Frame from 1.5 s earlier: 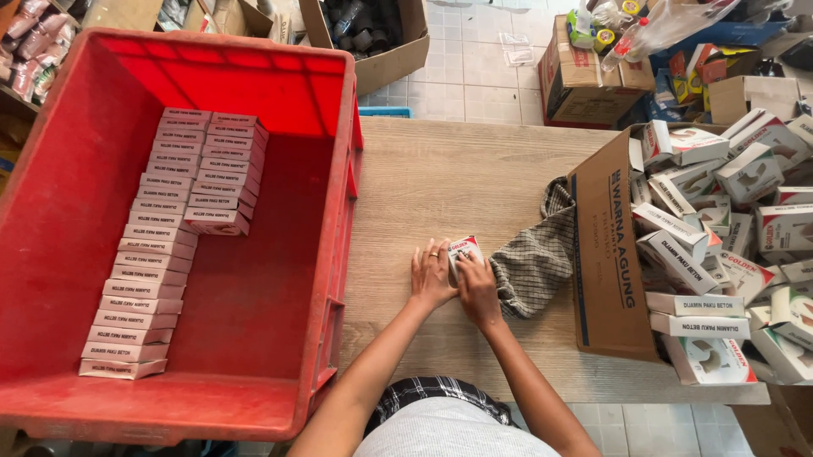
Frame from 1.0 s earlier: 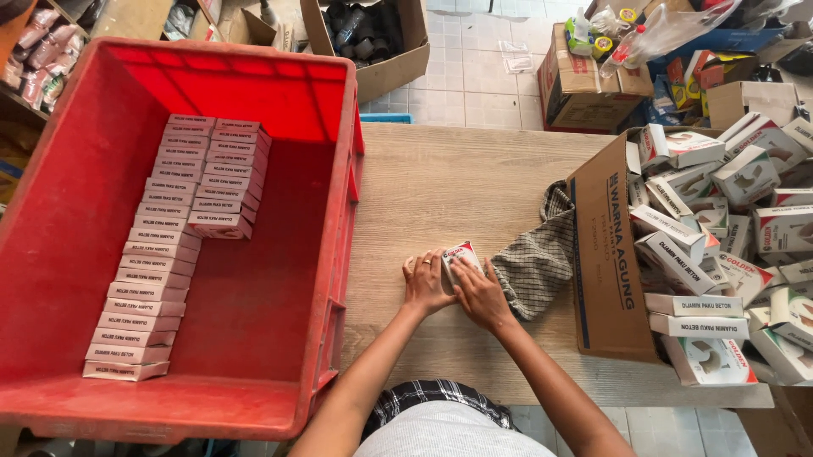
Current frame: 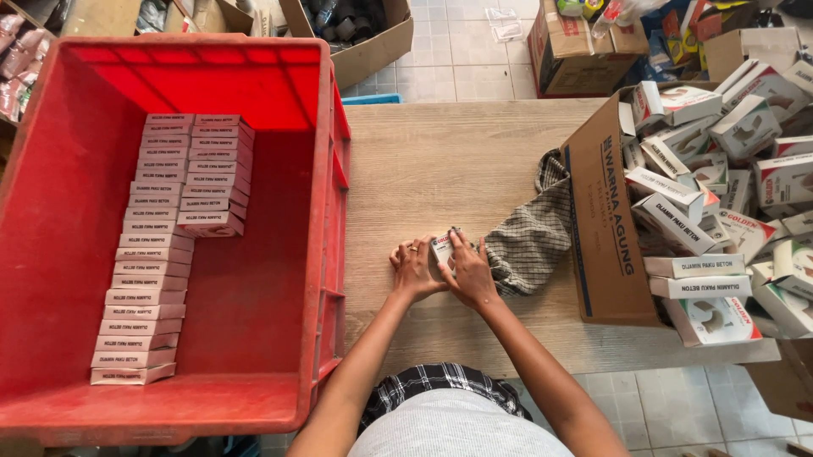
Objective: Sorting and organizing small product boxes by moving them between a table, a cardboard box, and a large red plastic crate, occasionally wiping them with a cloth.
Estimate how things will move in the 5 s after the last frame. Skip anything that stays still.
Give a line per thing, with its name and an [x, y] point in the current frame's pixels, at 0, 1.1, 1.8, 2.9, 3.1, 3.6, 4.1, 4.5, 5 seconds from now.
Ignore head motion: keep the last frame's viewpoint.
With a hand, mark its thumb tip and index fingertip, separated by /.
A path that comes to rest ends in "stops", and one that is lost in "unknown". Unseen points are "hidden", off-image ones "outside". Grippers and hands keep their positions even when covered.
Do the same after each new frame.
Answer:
small white Golden product box: [446, 249] [451, 255] [453, 276] [453, 275] [454, 276] [455, 257] [454, 253] [453, 253] [460, 250]
checkered cloth: [528, 241] [530, 238] [531, 238] [531, 239] [539, 238] [535, 263] [538, 259] [536, 259] [533, 254]
left hand: [451, 287]/[433, 238] [449, 287]/[432, 239] [440, 303]/[440, 250] [437, 303]/[436, 251] [437, 301]/[436, 254] [456, 289]/[427, 251] [446, 271]/[435, 232] [444, 271]/[434, 231] [451, 252]/[434, 249]
right hand: [439, 264]/[449, 234] [468, 264]/[472, 237] [447, 248]/[449, 219] [452, 252]/[440, 235] [476, 250]/[466, 242] [463, 299]/[474, 271] [466, 272]/[482, 249] [461, 275]/[479, 251] [464, 269]/[486, 244]

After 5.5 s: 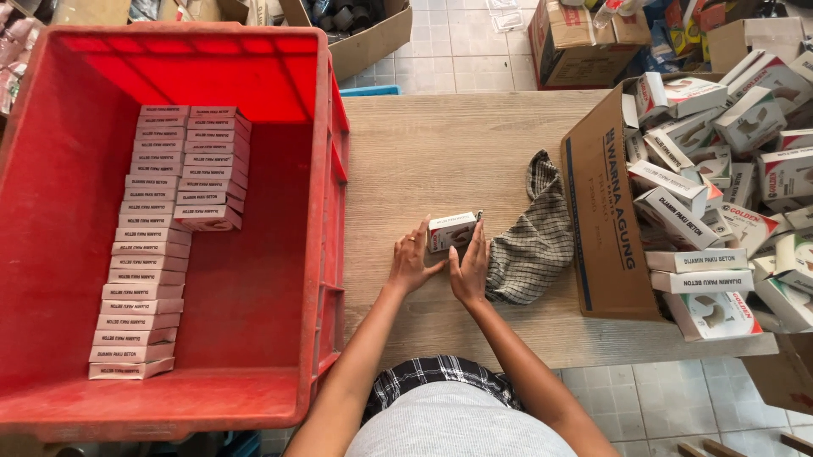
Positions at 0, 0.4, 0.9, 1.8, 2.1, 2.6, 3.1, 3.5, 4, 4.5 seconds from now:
small white Golden product box: [452, 231] [443, 235] [446, 232] [439, 240] [443, 243] stops
checkered cloth: [531, 244] [528, 246] [521, 247] [525, 235] [525, 236] [522, 255] [519, 259] [513, 247] [515, 246] [515, 258]
left hand: [447, 264]/[428, 217] [442, 256]/[420, 220] [425, 262]/[415, 225] [428, 264]/[421, 224] [431, 264]/[423, 226] [431, 277]/[423, 234] [436, 275]/[419, 237] [434, 278]/[422, 235] [433, 278]/[420, 242] [431, 279]/[419, 242]
right hand: [452, 246]/[477, 220] [424, 272]/[442, 241] [409, 265]/[418, 230] [433, 215]/[441, 193] [459, 229]/[461, 219] [452, 248]/[466, 223] [438, 279]/[452, 247] [420, 275]/[426, 235] [427, 251]/[429, 222] [435, 285]/[451, 252]

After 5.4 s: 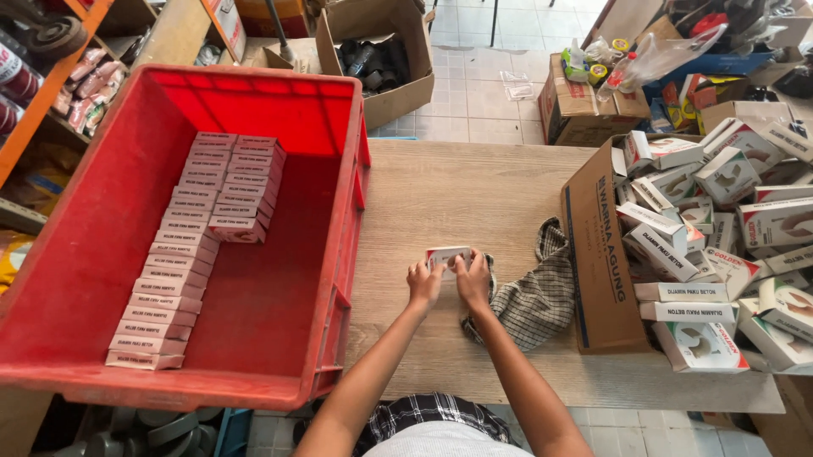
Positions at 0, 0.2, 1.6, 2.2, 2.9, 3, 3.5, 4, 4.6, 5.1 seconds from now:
small white Golden product box: [448, 259] [457, 216] hidden [213, 219] [223, 241] [226, 242] [231, 239] [218, 232] [223, 224] [225, 230]
left hand: [448, 265]/[428, 263] [460, 217]/[434, 212] [172, 150]/[188, 155] [206, 206]/[205, 213] [194, 222]/[214, 240] [207, 221]/[223, 237] [241, 240]/[230, 245] [222, 239]/[206, 228] [227, 230]/[217, 224] [238, 185]/[237, 169]
right hand: [454, 257]/[468, 250] [475, 221]/[483, 211] [286, 126]/[268, 114] [227, 211]/[242, 208] [247, 235]/[261, 242] [248, 232]/[262, 239] [245, 229]/[258, 215] [252, 245]/[248, 236] [251, 236]/[262, 238] [245, 196]/[259, 198]

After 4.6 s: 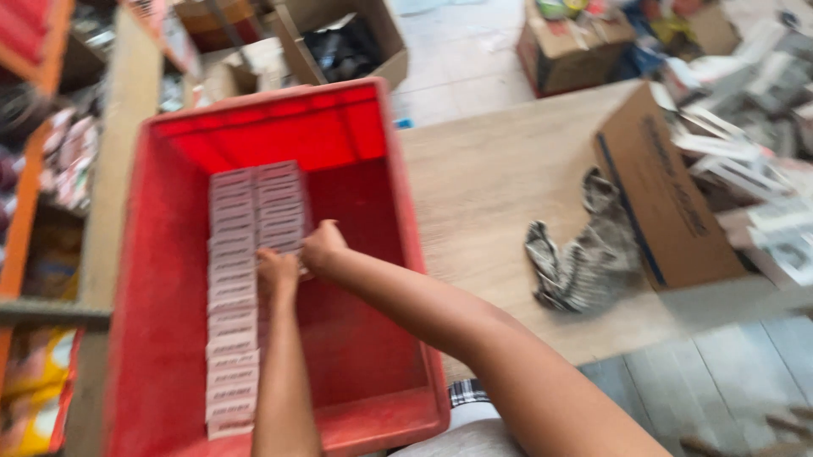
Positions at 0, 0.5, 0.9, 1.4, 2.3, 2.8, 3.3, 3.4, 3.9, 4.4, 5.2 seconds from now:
small white Golden product box: [282, 254] [285, 261] [288, 267] [291, 275] stops
small white Golden product box: hidden hidden hidden outside outside outside outside [794, 23] [567, 170] [526, 248] [524, 252]
left hand: [284, 259]/[271, 255] [303, 211]/[298, 194] [387, 145]/[388, 136] [615, 133]/[610, 130] outside/[795, 50] outside/[806, 39] [746, 28]/[715, 34] [692, 51]/[665, 49] [517, 196]/[524, 189] [504, 262]/[520, 270] [503, 287]/[492, 237]
right hand: [311, 258]/[320, 258] [309, 220]/[321, 218] [376, 212]/[377, 215] [660, 164]/[677, 128] [805, 58]/[792, 78] outside/[809, 71] outside [784, 37]/[771, 7] [539, 181]/[532, 150] [515, 230]/[509, 221] [509, 279]/[499, 271]

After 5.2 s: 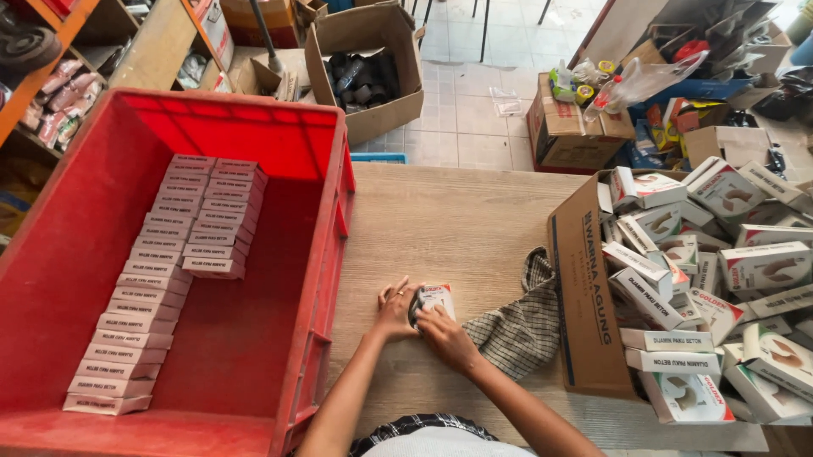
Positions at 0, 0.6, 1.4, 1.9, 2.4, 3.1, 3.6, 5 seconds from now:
right hand: [425, 329]/[417, 319] [418, 336]/[421, 302] [430, 338]/[427, 318] [440, 332]/[439, 308] [429, 342]/[425, 312] [429, 339]/[424, 309] [442, 323]/[437, 302] [424, 347]/[426, 334]

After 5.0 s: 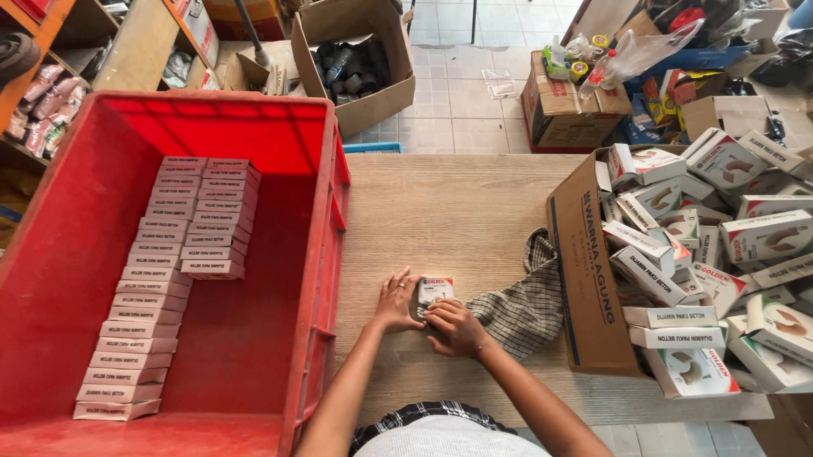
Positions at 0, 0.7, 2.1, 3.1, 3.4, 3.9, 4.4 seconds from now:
right hand: [427, 338]/[429, 324] [441, 315]/[440, 298] [432, 311]/[427, 292] [427, 322]/[419, 314] [425, 322]/[416, 308] [430, 283]/[431, 278] [435, 277]/[438, 281]

